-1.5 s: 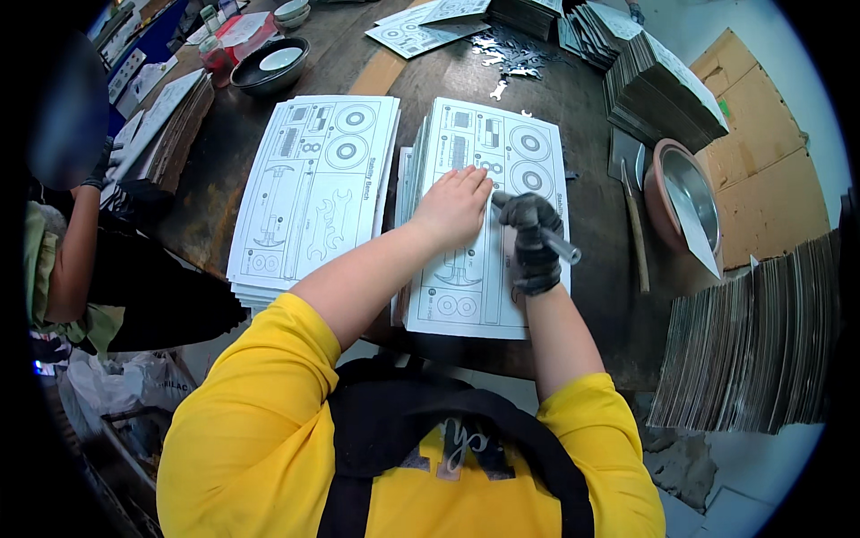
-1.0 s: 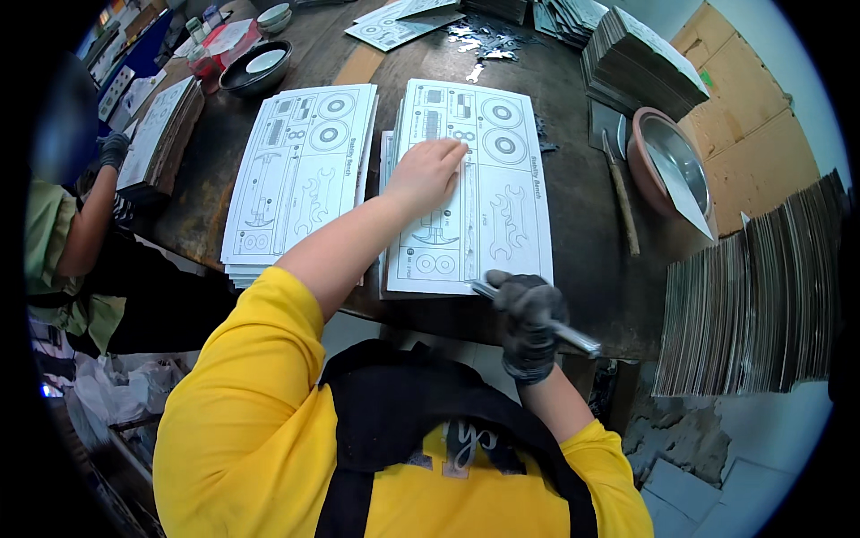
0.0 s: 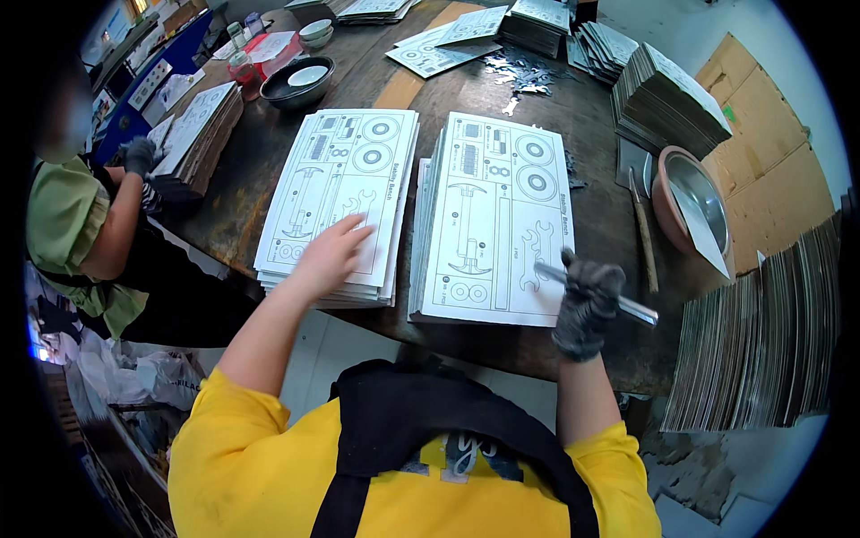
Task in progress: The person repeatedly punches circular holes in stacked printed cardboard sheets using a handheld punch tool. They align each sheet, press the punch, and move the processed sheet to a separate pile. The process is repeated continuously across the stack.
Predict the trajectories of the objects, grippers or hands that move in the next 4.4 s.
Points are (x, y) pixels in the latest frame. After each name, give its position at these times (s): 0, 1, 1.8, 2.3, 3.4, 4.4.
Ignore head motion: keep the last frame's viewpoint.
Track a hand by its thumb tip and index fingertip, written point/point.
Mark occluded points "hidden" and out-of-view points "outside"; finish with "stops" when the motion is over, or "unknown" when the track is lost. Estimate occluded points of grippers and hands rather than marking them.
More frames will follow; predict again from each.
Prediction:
metal rod punch tool: (595, 293) (532, 360) (636, 359) (576, 253) (571, 350) (567, 236)
printed cardboard sheet: (499, 215) (499, 215) (473, 174) (335, 194) (335, 194) hidden
printed cardboard sheet: hidden hidden (499, 217) (499, 217) (499, 217) (335, 194)
left hand: (357, 252)/(372, 228) (481, 205)/(488, 182) (398, 240)/(432, 210) (412, 240)/(424, 208) (489, 242)/(497, 213) (386, 243)/(399, 218)
right hand: (609, 271)/(593, 288) (510, 340)/(513, 354) (663, 343)/(637, 359) (585, 227)/(572, 246) (585, 331)/(562, 348) (574, 209)/(560, 230)

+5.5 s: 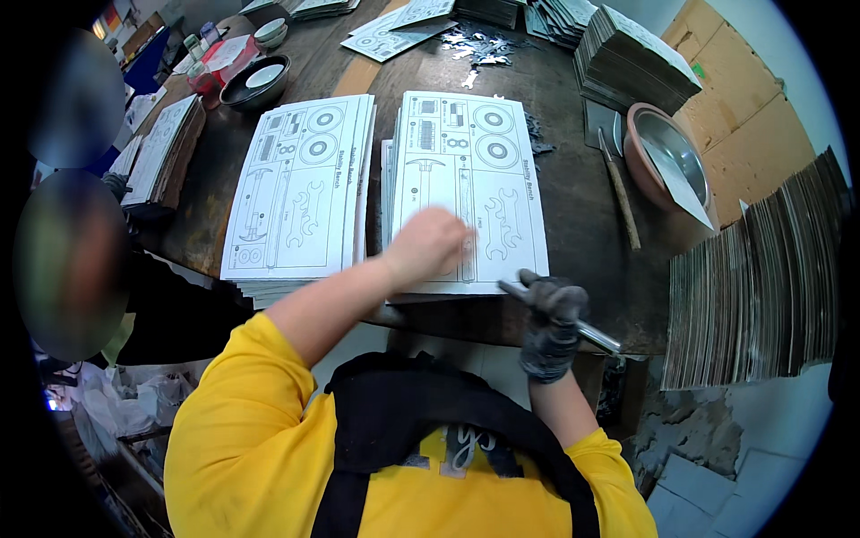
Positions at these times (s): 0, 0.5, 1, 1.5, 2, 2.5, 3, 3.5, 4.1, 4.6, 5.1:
metal rod punch tool: (559, 316) (626, 306) (616, 285) (525, 174) (506, 171) (502, 328) (591, 327) (623, 329) (586, 301) (523, 275) (464, 277)
printed cardboard sheet: (469, 188) (466, 189) (356, 140) (294, 179) stops
printed cardboard sheet: hidden hidden (468, 192) (468, 192) (468, 192) (468, 192) (468, 192) (426, 162) (406, 213) (407, 208) (416, 200)
left hand: (464, 257)/(469, 236) (467, 288)/(491, 274) (296, 221)/(314, 190) (436, 210)/(444, 180) (454, 208)/(454, 177) (448, 204)/(454, 176) (460, 274)/(477, 245) (379, 242)/(403, 214) (403, 311)/(421, 288) (418, 278)/(428, 226) (455, 135)/(444, 106)
right hand: (566, 293)/(547, 310) (648, 288)/(626, 305) (640, 266)/(617, 281) (532, 146)/(520, 170) (500, 149)/(492, 166) (475, 305)/(475, 303) (612, 302)/(589, 325) (648, 311)/(625, 328) (610, 279)/(592, 301) (492, 262)/(492, 271) (441, 289)/(437, 287)

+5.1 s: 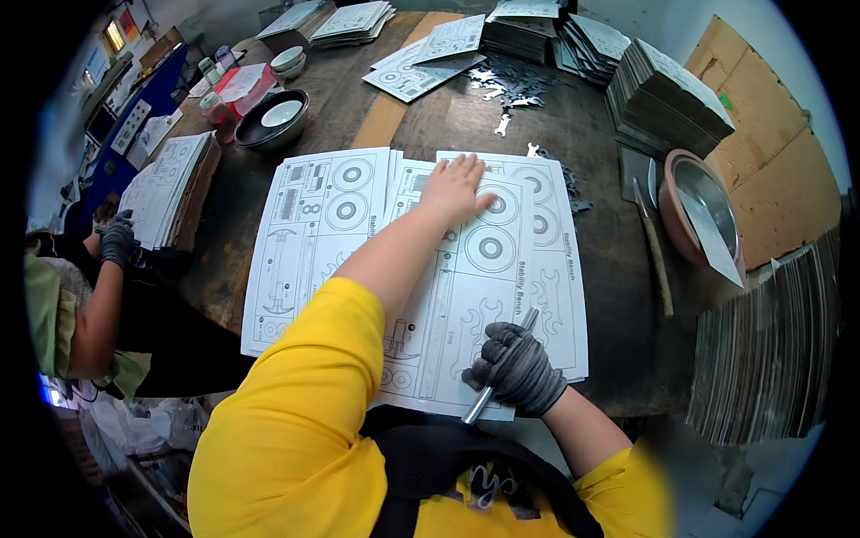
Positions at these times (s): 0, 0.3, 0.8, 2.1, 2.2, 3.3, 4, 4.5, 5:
metal rod punch tool: (501, 366) (502, 364) (502, 361) (526, 340) (527, 341) (529, 347) (529, 350) (535, 351) (539, 351)
printed cardboard sheet: (454, 280) (454, 280) (447, 281) (280, 197) (282, 200) (301, 219) (341, 207) (314, 221) (315, 240)
left hand: (495, 202)/(483, 166) (504, 258)/(502, 211) (404, 246)/(394, 209) (282, 359)/(276, 325) (282, 359)/(276, 325) (291, 322)/(294, 298) (306, 281)/(318, 266) (304, 287)/(314, 275) (305, 312)/(308, 290)
right hand: (477, 378)/(474, 374) (478, 377)/(474, 373) (478, 369)/(477, 366) (497, 345)/(514, 344) (497, 345)/(515, 343) (506, 347)/(518, 349) (503, 348)/(518, 349) (510, 348)/(524, 347) (513, 347)/(526, 347)

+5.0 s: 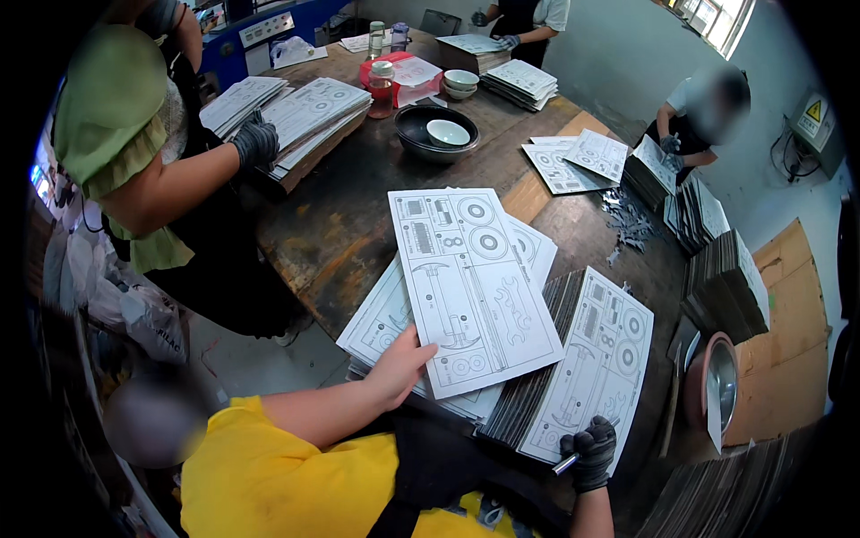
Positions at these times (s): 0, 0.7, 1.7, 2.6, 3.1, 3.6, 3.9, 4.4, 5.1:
metal rod punch tool: (586, 447) (586, 448) (585, 449) (585, 448) (583, 448) (580, 449) (579, 449) (579, 447) (624, 463)
printed cardboard sheet: (473, 285) (470, 287) (472, 290) (467, 291) (463, 289) (467, 269) (497, 226) (598, 168) (601, 198)
left hand: (432, 343)/(433, 320) (447, 211)/(452, 205) (439, 207)/(448, 203) (442, 203)/(447, 199) (386, 226)/(375, 217) (413, 259)/(418, 246) (456, 238)/(451, 213) (551, 231)/(552, 217) (528, 440)/(550, 419)
right hand: (566, 437)/(579, 440) (568, 439)/(580, 444) (563, 440)/(578, 446) (563, 441)/(578, 445) (564, 441)/(576, 444) (558, 444)/(573, 445) (556, 444)/(571, 445) (556, 442)/(571, 443) (623, 445)/(616, 441)

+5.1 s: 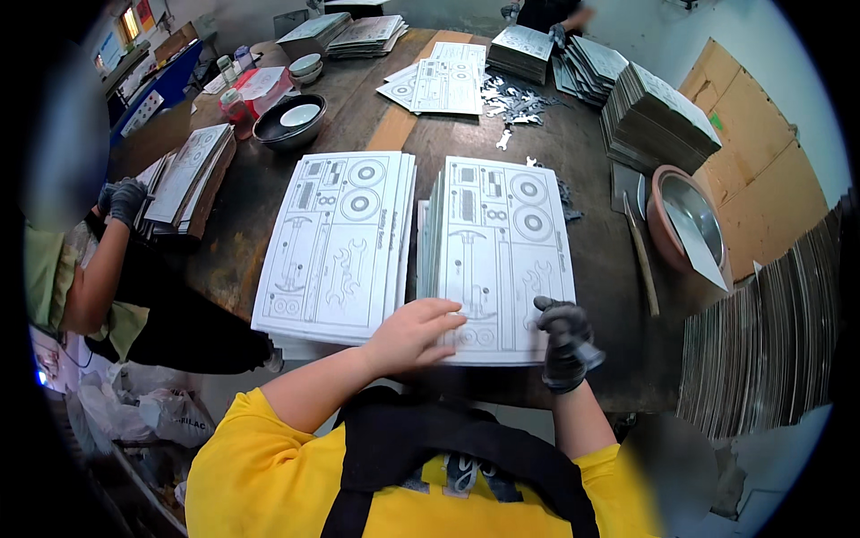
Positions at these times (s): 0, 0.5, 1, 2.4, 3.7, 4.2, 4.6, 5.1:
metal rod punch tool: (570, 339) (562, 359) (565, 256) (608, 390) (609, 394) (629, 376) (570, 286) (537, 263)
printed cardboard sheet: (505, 256) (505, 256) (505, 256) (505, 256) (505, 262) (405, 205) (338, 245) (338, 245)
left hand: (447, 349)/(459, 320) (467, 301)/(456, 297) (496, 237)/(498, 215) (509, 325)/(517, 293) (500, 358)/(519, 340) (343, 290)/(364, 265) (415, 289)/(427, 258) (486, 262)/(489, 236)
right hand: (553, 318)/(548, 317) (545, 352)/(545, 351) (568, 234)/(550, 256) (622, 370)/(601, 392) (621, 375)/(599, 387) (648, 358)/(627, 373) (574, 269)/(561, 285) (524, 243)/(515, 257)

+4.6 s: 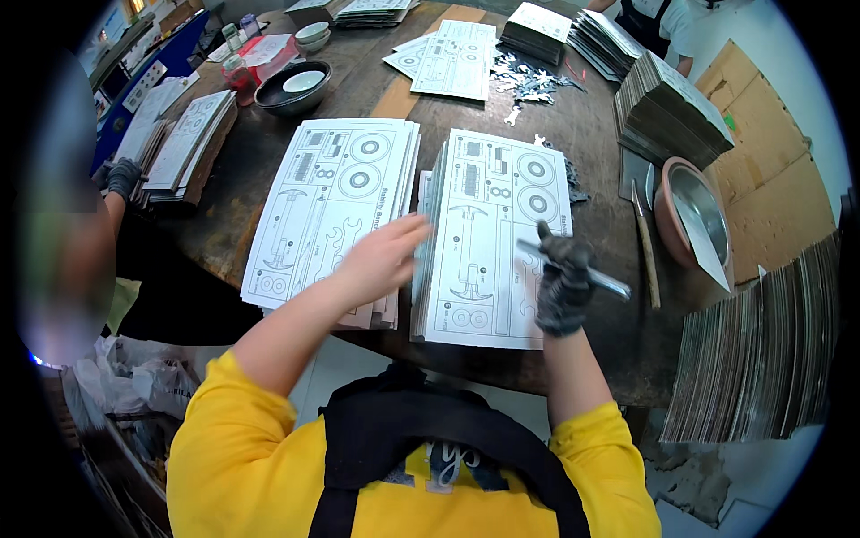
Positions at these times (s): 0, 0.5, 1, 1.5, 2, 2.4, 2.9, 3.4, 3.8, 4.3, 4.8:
metal rod punch tool: (574, 268) (539, 241) (547, 369) (637, 374) (573, 295) (543, 238) (532, 378) (630, 373) (632, 343) (591, 293) (551, 229)
printed cardboard sheet: (500, 234) (500, 234) (500, 234) (487, 237) (337, 216) (330, 214) (330, 214) (330, 214) (330, 214) hidden hidden
printed cardboard sheet: hidden hidden hidden hidden (500, 236) (500, 236) (500, 236) (493, 240) (472, 209) (334, 191) (334, 191)
printed cardboard sheet: hidden hidden hidden hidden hidden hidden hidden hidden (491, 314) (491, 314) (496, 219)
left hand: (409, 261)/(423, 230) (486, 237)/(491, 209) (485, 238)/(490, 213) (465, 309)/(499, 288) (352, 281)/(368, 254) (484, 238)/(491, 208) (481, 233)/(487, 208) (474, 328)/(509, 306) (410, 275)/(449, 249) (393, 258)/(418, 230) (490, 233)/(494, 203)
right hand: (579, 250)/(563, 266) (526, 219)/(517, 233) (548, 346)/(531, 365) (659, 355)/(632, 371) (579, 272)/(564, 288) (535, 219)/(523, 225) (523, 359)/(517, 371) (647, 354)/(623, 369) (652, 324)/(629, 341) (606, 272)/(586, 292) (550, 207)/(535, 218)

